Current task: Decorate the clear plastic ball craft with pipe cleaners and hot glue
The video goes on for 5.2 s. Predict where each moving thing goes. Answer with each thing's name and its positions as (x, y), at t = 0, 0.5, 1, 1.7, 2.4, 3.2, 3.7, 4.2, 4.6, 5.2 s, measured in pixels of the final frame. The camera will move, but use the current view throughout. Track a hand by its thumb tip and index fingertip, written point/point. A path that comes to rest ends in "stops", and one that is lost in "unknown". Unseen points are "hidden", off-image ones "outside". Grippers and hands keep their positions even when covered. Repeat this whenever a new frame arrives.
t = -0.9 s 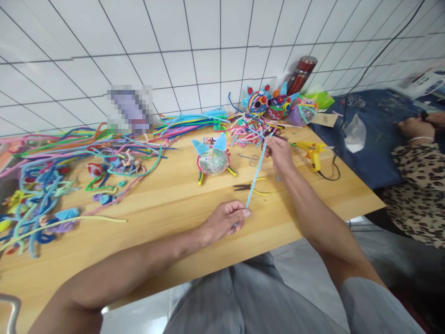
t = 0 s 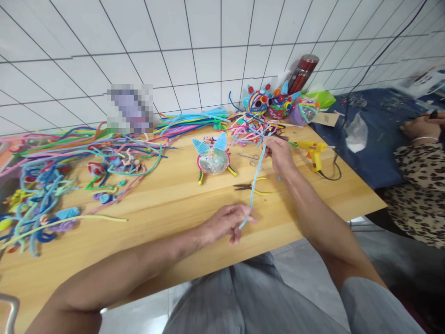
light blue pipe cleaner: (254, 184) (254, 175) (252, 175) (251, 179) (162, 160) (166, 168) (173, 161) (163, 169) stops
light blue pipe cleaner: (267, 142) (267, 140) (267, 141) (274, 142) (259, 140) (255, 140) (270, 147) (278, 139) (225, 140) (194, 175)
left hand: (254, 209)/(252, 216) (257, 194)/(256, 202) (250, 190)/(255, 199) (240, 200)/(247, 208) (166, 162)/(173, 168) (173, 174)/(167, 175) (173, 172)/(175, 170) (164, 165)/(167, 162) (177, 167)/(187, 165) (177, 167)/(189, 176)
right hand: (261, 136)/(265, 147) (261, 137)/(265, 147) (263, 138)/(266, 149) (272, 134)/(272, 147) (256, 146)/(257, 151) (251, 149)/(254, 154) (277, 156)/(281, 159) (281, 147)/(283, 151) (243, 160)/(247, 168) (210, 187)/(214, 190)

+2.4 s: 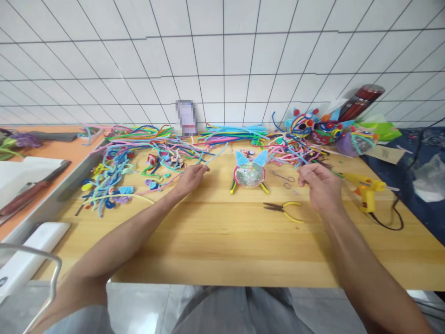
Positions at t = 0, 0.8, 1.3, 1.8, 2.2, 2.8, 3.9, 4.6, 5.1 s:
light blue pipe cleaner: (304, 164) (297, 163) (310, 172) (322, 166) (271, 158) (235, 184) (252, 220) (257, 233) (246, 246)
left hand: (206, 166)/(209, 172) (209, 178)/(202, 177) (209, 176)/(210, 174) (204, 168)/(205, 166) (227, 175)/(231, 174) (227, 175)/(230, 184) (230, 187)/(236, 192) (228, 187)/(228, 190) (230, 185)/(228, 187)
right hand: (299, 170)/(299, 175) (291, 171)/(294, 176) (318, 184)/(321, 188) (325, 175)/(327, 180) (288, 182)/(290, 190) (247, 199)/(250, 203) (243, 208)/(251, 214) (244, 214)/(255, 219) (239, 212)/(245, 222)

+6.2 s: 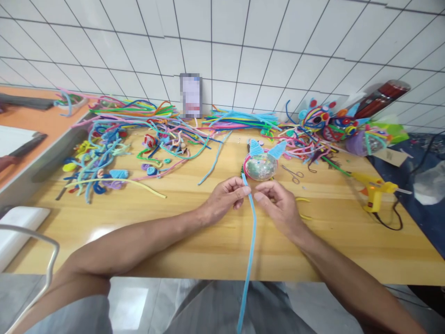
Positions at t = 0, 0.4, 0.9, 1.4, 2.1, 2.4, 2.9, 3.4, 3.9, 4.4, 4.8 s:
light blue pipe cleaner: (252, 249) (252, 251) (257, 254) (258, 256) (258, 257) (258, 259) (250, 255) (237, 252) (235, 230) (274, 207) (266, 204)
left hand: (255, 188)/(245, 192) (256, 192)/(247, 195) (257, 193)/(248, 197) (257, 195)/(249, 199) (258, 196)/(250, 199) (259, 199)/(250, 202) (258, 193)/(252, 199) (265, 201)/(260, 207) (271, 205)/(261, 210) (285, 208)/(273, 213) (278, 203)/(267, 207)
right hand: (253, 193)/(256, 195) (254, 194)/(256, 200) (261, 198)/(264, 204) (256, 198)/(258, 203) (259, 199)/(257, 205) (261, 201)/(258, 209) (294, 183)/(300, 186) (261, 187)/(264, 197) (275, 181)/(269, 189) (309, 167)/(299, 177) (306, 175)/(287, 179)

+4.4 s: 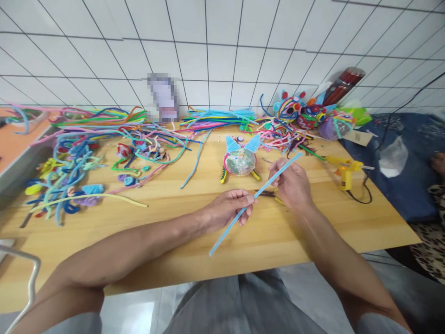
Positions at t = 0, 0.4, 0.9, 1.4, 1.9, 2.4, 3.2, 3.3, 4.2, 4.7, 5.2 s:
light blue pipe cleaner: (253, 199) (246, 198) (251, 202) (248, 212) (252, 205) (258, 205) (267, 204) (268, 203) (270, 198) (269, 193) (271, 192)
left hand: (260, 198)/(254, 205) (254, 195)/(248, 201) (255, 203)/(262, 196) (256, 210)/(265, 193) (256, 207)/(263, 199) (259, 214)/(264, 204) (258, 228)/(265, 224) (258, 228)/(263, 226) (260, 227)/(263, 219) (259, 226)/(257, 221) (257, 227)/(254, 226)
right hand: (279, 156)/(274, 167) (276, 165)/(263, 171) (265, 166)/(261, 177) (262, 169)/(259, 180) (267, 167)/(265, 177) (271, 162)/(269, 173) (275, 158)/(273, 168) (277, 157)/(274, 168) (284, 153)/(269, 176) (282, 151)/(273, 172) (280, 153)/(278, 167)

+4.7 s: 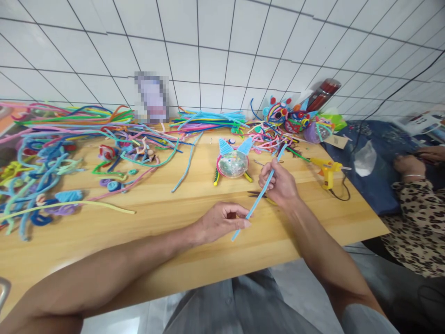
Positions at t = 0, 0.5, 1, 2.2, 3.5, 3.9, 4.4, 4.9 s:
light blue pipe cleaner: (261, 194) (263, 193) (264, 193) (204, 163) (187, 165) (181, 177) (181, 180) (181, 180)
left hand: (254, 227)/(251, 222) (252, 228)/(247, 227) (251, 225)/(245, 226) (206, 164)/(202, 172) (186, 162)/(187, 165) (186, 167)/(181, 171) (183, 142)/(186, 142) (99, 65)/(106, 70)
right hand: (273, 153)/(265, 174) (271, 155)/(269, 169) (271, 154)/(272, 163) (223, 115)/(225, 126) (247, 184)/(242, 182) (245, 183)/(241, 183) (244, 184)/(242, 185) (243, 186)/(241, 187)

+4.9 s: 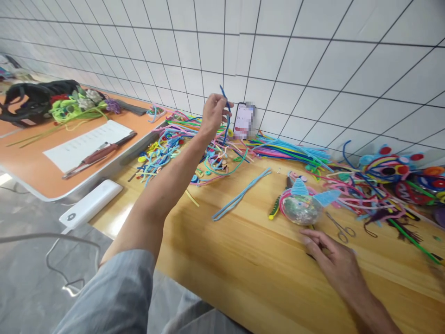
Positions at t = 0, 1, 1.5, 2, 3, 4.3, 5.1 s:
dark blue pipe cleaner: (229, 116) (241, 143) (237, 145) (238, 142) (216, 196) stops
dark blue pipe cleaner: hidden hidden hidden hidden hidden (229, 159) (252, 148)
left hand: (224, 97)/(226, 100) (238, 145)/(243, 145) (240, 151)/(241, 155) (227, 142)/(233, 142) (220, 149)/(227, 147) unknown
right hand: (305, 239)/(300, 236) (236, 143)/(238, 134) (233, 145)/(230, 144) (251, 135)/(248, 137) (203, 251)/(207, 236) (244, 168)/(244, 171) (275, 153)/(274, 157)

